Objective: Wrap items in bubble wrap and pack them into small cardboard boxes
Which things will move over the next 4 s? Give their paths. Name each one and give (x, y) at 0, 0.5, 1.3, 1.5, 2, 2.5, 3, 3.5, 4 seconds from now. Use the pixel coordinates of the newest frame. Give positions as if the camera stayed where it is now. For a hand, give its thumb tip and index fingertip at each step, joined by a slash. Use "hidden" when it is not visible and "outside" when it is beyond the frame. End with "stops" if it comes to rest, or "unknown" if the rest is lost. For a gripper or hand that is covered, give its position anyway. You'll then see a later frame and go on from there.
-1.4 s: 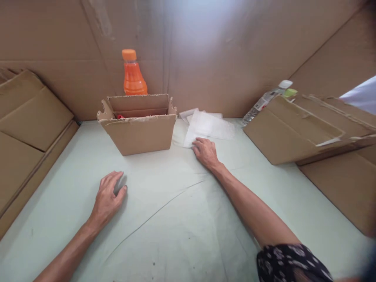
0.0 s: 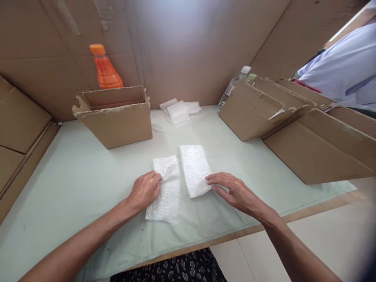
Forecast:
small cardboard box with red snack packets: (116, 119) (116, 119) (116, 119) (116, 119) (116, 119) (116, 119) (116, 119) (124, 117) (129, 174)
bubble wrap sheet: (165, 188) (184, 134) stops
bubble wrap sheet: (195, 169) (201, 180) (179, 190) (177, 201) (177, 190) (170, 197) (164, 198) (179, 178) (167, 134)
left hand: (154, 179)/(160, 180) (181, 195)/(195, 176) (171, 197)/(175, 185) (180, 187)/(184, 179) (169, 191)/(180, 176) (167, 198)/(156, 178) (163, 204)/(165, 186) (107, 116)/(113, 111) (96, 210)/(105, 201)
right hand: (214, 187)/(207, 185) (210, 202)/(200, 200) (182, 212)/(175, 206) (182, 215)/(174, 210) (179, 200)/(179, 193) (176, 194)/(171, 192) (168, 202)/(159, 192) (183, 177)/(180, 178) (169, 143)/(168, 133)

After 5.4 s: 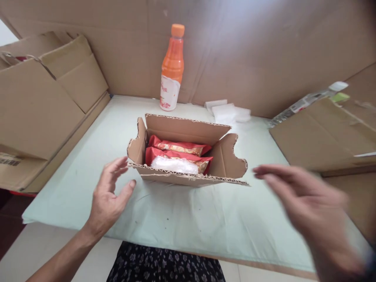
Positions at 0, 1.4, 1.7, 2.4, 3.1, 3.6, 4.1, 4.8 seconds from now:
small cardboard box with red snack packets: (183, 157) outside outside (318, 181) stops
small cardboard box with white product carton: (36, 114) (36, 114) (36, 114) (36, 114) outside (147, 163) (119, 150) (123, 145)
bubble wrap sheet: (226, 140) (226, 140) (226, 140) (226, 135) (217, 127) stops
left hand: (133, 180)/(124, 159) (211, 219)/(216, 212) (210, 223)/(210, 217) (173, 210)/(180, 205) outside (93, 203)/(73, 179) (115, 174)/(102, 157) (116, 177)/(102, 166)
right hand: (259, 172)/(256, 165) outside (374, 252)/outside (231, 148)/(224, 145) (208, 160)/(205, 159) (200, 186)/(194, 172) (169, 189)/(166, 166) (138, 189)/(164, 165)

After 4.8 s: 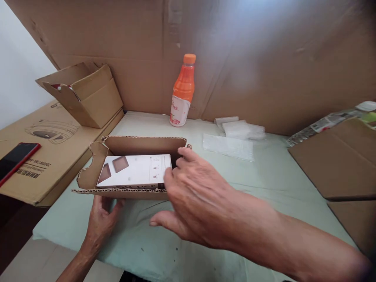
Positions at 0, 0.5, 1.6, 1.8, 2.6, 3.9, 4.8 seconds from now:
small cardboard box with white product carton: (136, 169) (142, 169) (178, 124) (182, 125) stops
bubble wrap sheet: (228, 147) (228, 147) (232, 160) (210, 198) (211, 210) (210, 220) (210, 226)
left hand: (125, 196)/(112, 182) (125, 195)/(115, 186) (158, 142)/(148, 131) (159, 160)/(155, 144) (185, 219)/(191, 221) (195, 234)/(205, 219) (193, 208)/(200, 190)
right hand: (149, 219)/(176, 192) (196, 196)/(197, 173) (212, 167)/(207, 168) (214, 232)/(203, 216) (211, 254)/(203, 222) (216, 242)/(206, 233) (222, 231)/(219, 229)

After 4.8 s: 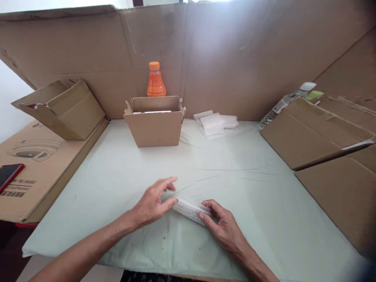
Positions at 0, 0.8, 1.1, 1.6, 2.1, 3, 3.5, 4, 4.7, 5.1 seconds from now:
small cardboard box with white product carton: (155, 123) (164, 162) (161, 165) (160, 162) (159, 167) (148, 179) (154, 174) (151, 175) (136, 152) (146, 125)
bubble wrap sheet: (192, 210) (252, 184) (208, 153) (199, 155) (191, 157) (191, 157) (194, 144) (198, 128) (222, 160) (222, 160)
left hand: (172, 196)/(177, 178) (159, 179)/(167, 185) (150, 181)/(163, 185) (154, 179)/(164, 182) (131, 196)/(122, 180) (128, 204)/(120, 194) (126, 205)/(124, 198) (127, 205)/(125, 198) (132, 178)/(125, 175) (144, 163)/(133, 152)
right hand: (200, 211)/(200, 211) (274, 184)/(266, 167) (214, 145)/(216, 150) (200, 159)/(195, 160) (210, 186)/(207, 170) (198, 161)/(190, 166) (185, 181)/(195, 185) (210, 135)/(204, 131) (174, 179)/(174, 162) (203, 134)/(199, 129)

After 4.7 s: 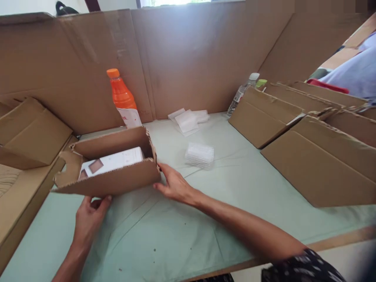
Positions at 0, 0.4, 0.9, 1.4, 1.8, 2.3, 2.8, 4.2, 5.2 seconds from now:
small cardboard box with white product carton: (109, 166) (116, 135) stops
bubble wrap sheet: (200, 155) (200, 155) (200, 155) (200, 155) (200, 155) (200, 155) (200, 155) hidden (218, 166)
bubble wrap sheet: (187, 121) (187, 121) (186, 123) (185, 118) (152, 189) (154, 189) (161, 196) (197, 193) (156, 184)
left hand: (110, 194)/(104, 194) (122, 175)/(109, 166) (125, 180)/(126, 174) (125, 180)/(125, 174) (137, 192)/(130, 177) (130, 191)/(123, 175) (138, 186)/(135, 193) (186, 178)/(178, 158) (193, 203)/(193, 187)
right hand: (154, 185)/(152, 167) (177, 133)/(173, 129) (193, 123)/(194, 120) (187, 109)/(182, 109) outside/(146, 266) (191, 174)/(185, 170) (193, 125)/(189, 126) (205, 244)/(196, 235) (236, 158)/(230, 156)

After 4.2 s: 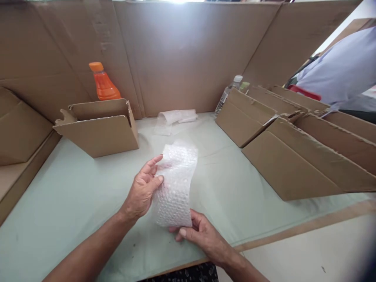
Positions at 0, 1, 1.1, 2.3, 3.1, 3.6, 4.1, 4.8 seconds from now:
bubble wrap sheet: hidden (197, 160) (184, 170) (150, 165) (150, 170) (148, 176) (148, 184) (157, 184)
bubble wrap sheet: (175, 186) (136, 179) (136, 179) (147, 166) (146, 169) (144, 175) (144, 184) (150, 184)
left hand: (165, 173)/(161, 154) (168, 196)/(171, 181) (161, 199)/(165, 188) (136, 173)/(136, 162) (138, 194)/(138, 173) (138, 191)/(141, 177) (135, 190)/(133, 177) (126, 178)/(113, 156)
right hand: (179, 234)/(173, 226) (200, 152)/(198, 151) (189, 151)/(189, 152) (151, 191)/(149, 195) (154, 188)/(150, 188) (155, 194)/(148, 191) (151, 197)/(146, 192) (153, 189)/(154, 188)

